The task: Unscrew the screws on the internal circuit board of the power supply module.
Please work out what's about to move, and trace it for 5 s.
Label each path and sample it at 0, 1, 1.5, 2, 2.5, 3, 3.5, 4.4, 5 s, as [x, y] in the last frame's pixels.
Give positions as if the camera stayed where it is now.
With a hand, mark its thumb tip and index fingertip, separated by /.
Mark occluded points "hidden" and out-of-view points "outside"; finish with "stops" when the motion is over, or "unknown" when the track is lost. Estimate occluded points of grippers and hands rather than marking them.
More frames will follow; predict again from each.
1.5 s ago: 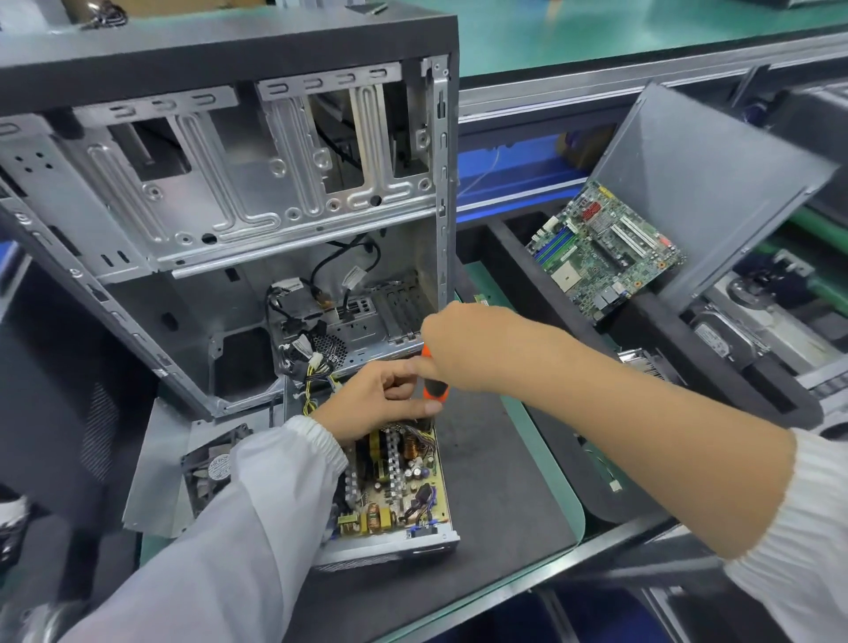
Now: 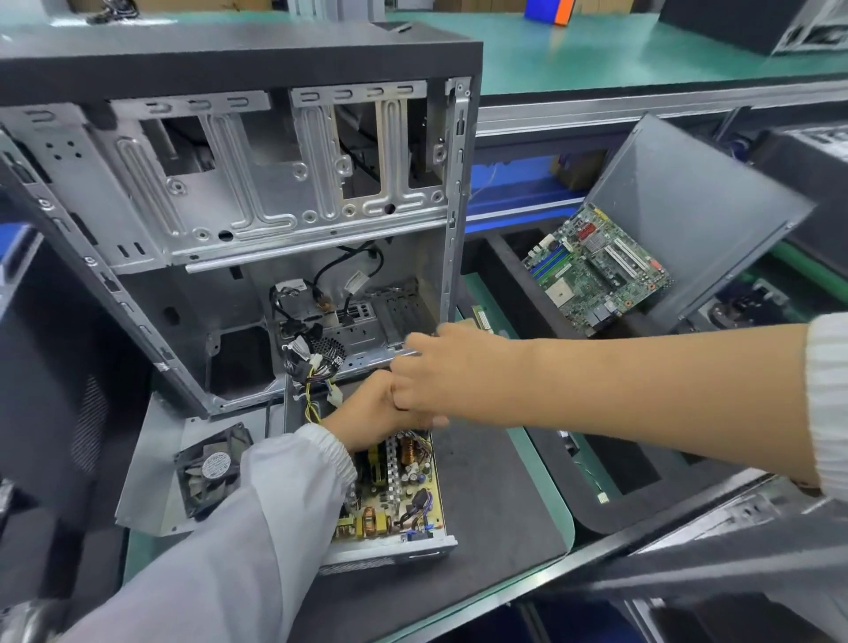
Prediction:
orange and black screwdriver: hidden [451, 396] [419, 414] [428, 410] [437, 407] [441, 405] [444, 401] [444, 394] [438, 399]
left hand: [450, 417]/[444, 406] [448, 412]/[449, 402] [451, 430]/[438, 426] [446, 429]/[425, 397] [433, 428]/[425, 418] [436, 424]/[438, 419] [440, 413]/[405, 406] [447, 408]/[440, 404] [441, 414]/[424, 403]
right hand: [438, 409]/[403, 386] [452, 399]/[475, 398] [426, 426]/[433, 391] [419, 387]/[415, 382] [405, 394]/[433, 359] [420, 375]/[442, 368] [447, 390]/[407, 363] [431, 355]/[431, 346] [426, 363]/[410, 349]

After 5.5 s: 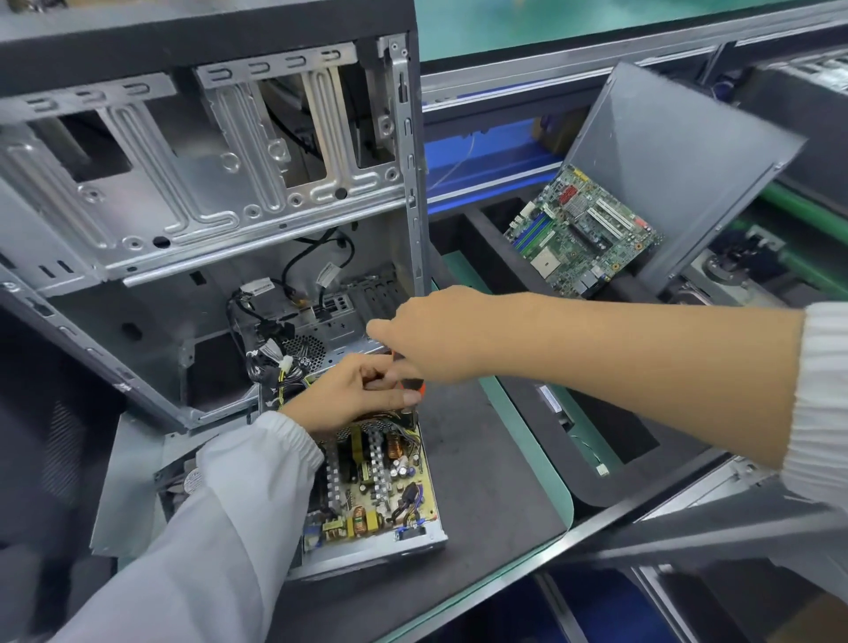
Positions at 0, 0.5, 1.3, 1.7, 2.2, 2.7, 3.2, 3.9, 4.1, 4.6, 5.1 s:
orange and black screwdriver: [415, 387] [420, 387] [425, 381] [421, 383] [417, 385] [434, 356] [368, 291] [338, 425] [361, 423] [379, 438] [361, 466]
small screw: hidden hidden hidden hidden hidden [431, 421] [298, 370] hidden hidden hidden hidden
left hand: [424, 398]/[400, 399] [424, 400]/[412, 397] [413, 379]/[404, 375] [442, 398]/[422, 382] [430, 412]/[413, 389] [374, 336]/[391, 369] [289, 345]/[341, 378] [119, 564]/[130, 524] [134, 611]/[144, 569] [115, 584]/[184, 557] [199, 527]/[217, 517]
right hand: [396, 357]/[383, 333] [393, 346]/[388, 332] [426, 357]/[400, 355] [409, 351]/[408, 334] [408, 371]/[420, 365] [422, 329]/[436, 328] [370, 245]/[395, 267] [368, 439]/[351, 456] [353, 495]/[349, 474] [356, 491]/[371, 481] [351, 498]/[361, 505]

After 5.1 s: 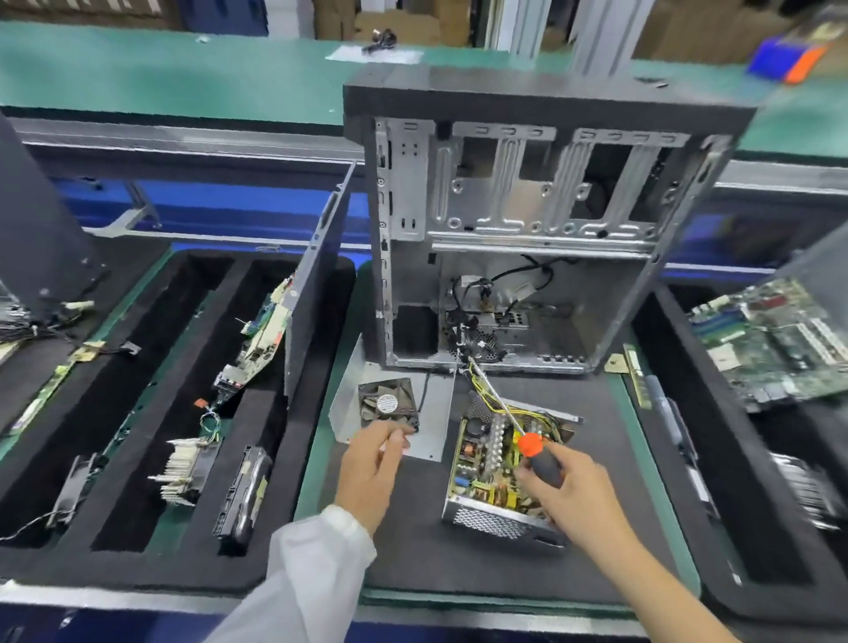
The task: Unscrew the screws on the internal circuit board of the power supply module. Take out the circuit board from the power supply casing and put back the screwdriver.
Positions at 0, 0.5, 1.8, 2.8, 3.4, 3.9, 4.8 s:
orange and black screwdriver: [534, 448] [510, 436] [535, 437] [575, 509] [585, 493] [620, 514] [657, 515]
yellow power supply circuit board: [500, 465] [500, 465] [507, 474] [510, 469] [512, 467] [514, 455] [505, 412]
metal power supply casing: [501, 514] [501, 514] [520, 519] [518, 519] [523, 523] [531, 510] [564, 475]
left hand: [396, 434]/[415, 433] [459, 475]/[481, 456] [495, 478]/[460, 424] [529, 446]/[493, 447] [514, 434]/[501, 447] [529, 416]/[507, 422] [512, 374]/[489, 376]
right hand: [515, 470]/[527, 477] [514, 439]/[522, 432] [533, 456]/[555, 468] [552, 517]/[572, 514] [557, 517]/[592, 512] [579, 525]/[588, 531] [610, 522]/[628, 527]

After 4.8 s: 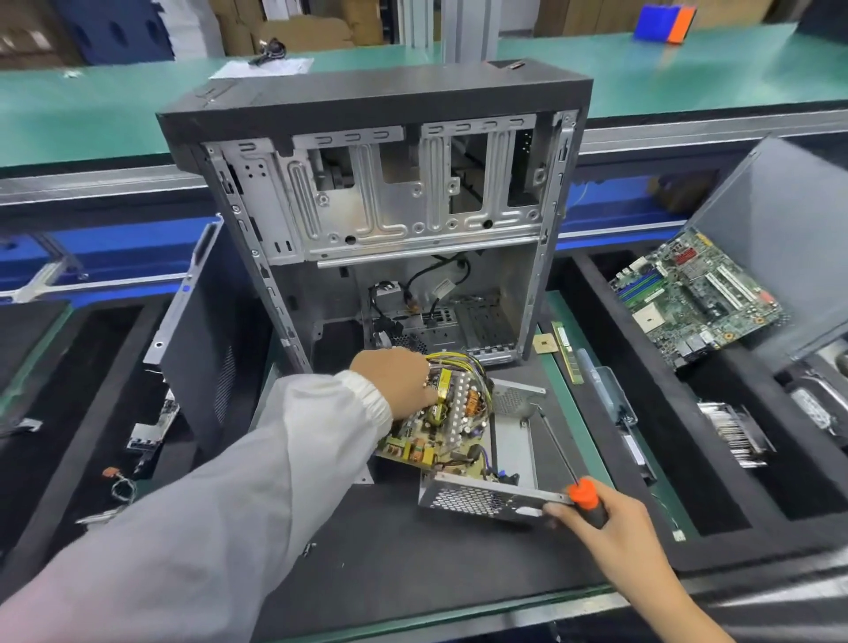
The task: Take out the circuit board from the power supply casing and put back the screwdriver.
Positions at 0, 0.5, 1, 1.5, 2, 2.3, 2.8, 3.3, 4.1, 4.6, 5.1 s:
orange and black screwdriver: [584, 496] [596, 493] [557, 518] [546, 533] [586, 520] [573, 502] [535, 539] [560, 555] [437, 453] [551, 407] [613, 470]
yellow power supply circuit board: [435, 418] [432, 393] [429, 397] [432, 405] [434, 392] [454, 392] [463, 383] [415, 332] [367, 318] [421, 356] [478, 445]
metal power supply casing: [498, 471] [515, 429] [514, 435] [510, 448] [520, 446] [514, 452] [481, 469] [500, 465] [487, 410] [481, 431] [481, 431]
left hand: [428, 380]/[402, 388] [403, 365]/[382, 385] [415, 368]/[389, 401] [420, 372]/[400, 400] [416, 356]/[390, 382] [422, 391]/[404, 408] [429, 371]/[410, 406] [370, 326]/[363, 372] [318, 317]/[303, 354] [369, 336]/[341, 379] [448, 414]/[414, 455]
right hand: [544, 511]/[558, 515] [552, 500]/[581, 513] [564, 553]/[553, 525] [552, 585]/[537, 545] [571, 553]/[571, 522] [545, 521]/[569, 509] [564, 576]/[534, 541] [565, 578]/[547, 543] [427, 453]/[443, 450] [514, 385]/[494, 390] [562, 503]/[559, 474]

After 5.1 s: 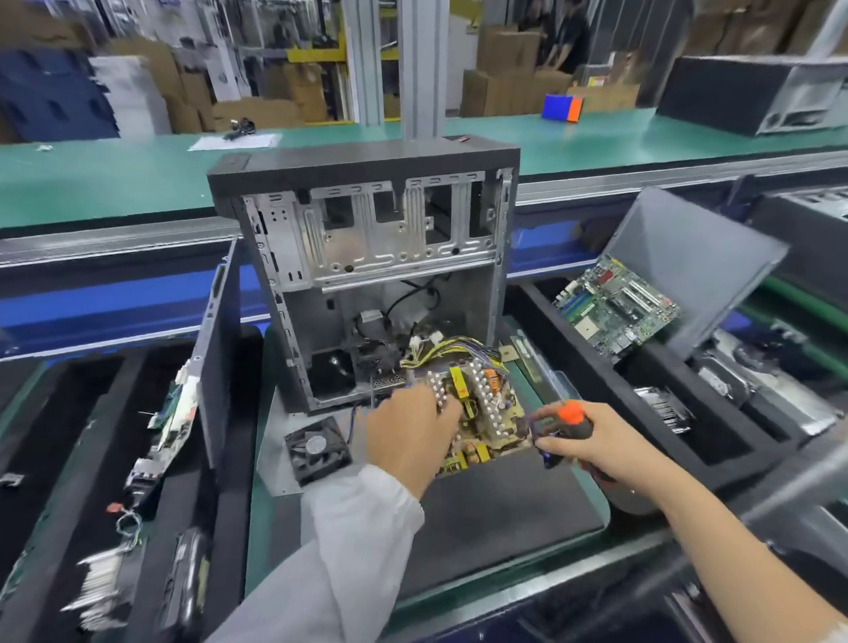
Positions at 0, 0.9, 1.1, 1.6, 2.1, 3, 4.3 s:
orange and black screwdriver: [571, 416] [561, 405] [483, 362] [428, 351] [521, 335] [543, 337] [517, 362]
yellow power supply circuit board: [469, 416] [508, 491] [504, 491] [504, 491] [504, 491] [504, 491] [512, 491]
metal cover with black fan: [315, 448] [315, 448] [315, 448] [337, 452] [351, 451] stops
left hand: [444, 391]/[423, 422] [485, 446]/[478, 487] [376, 409]/[368, 431] [386, 439]/[385, 447] [451, 373]/[430, 382] [425, 405]/[415, 399] [527, 501]/[509, 432]
right hand: [539, 449]/[533, 428] [553, 413]/[553, 417] [470, 370]/[476, 376] [423, 367]/[436, 369] [493, 343]/[493, 327] [523, 343]/[518, 331] [493, 372]/[502, 375]

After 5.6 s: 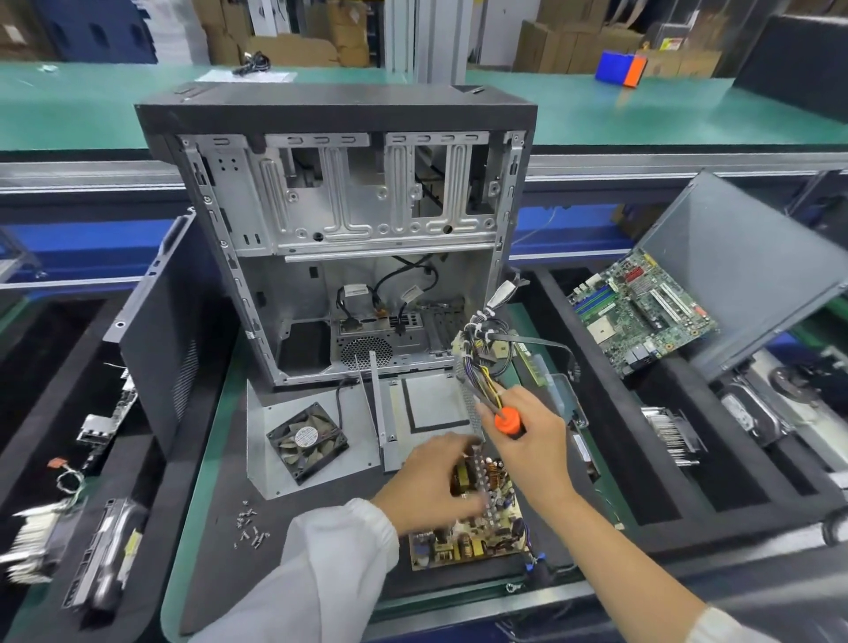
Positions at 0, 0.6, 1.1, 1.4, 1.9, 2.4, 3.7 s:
orange and black screwdriver: [507, 420] [534, 416] [542, 495] [552, 492] [413, 443] [110, 585] outside
yellow power supply circuit board: [466, 514] [465, 511] [470, 512] [471, 508] [456, 531] stops
left hand: [490, 490]/[485, 440] [438, 404]/[439, 412] [472, 538]/[454, 438] [474, 526]/[452, 427] [423, 443]/[441, 449] [115, 571]/[180, 570] outside
right hand: [482, 406]/[499, 422] [514, 414]/[508, 406] [506, 501]/[515, 495] [511, 497]/[529, 505] [395, 451]/[390, 450] [120, 592]/[116, 639] outside

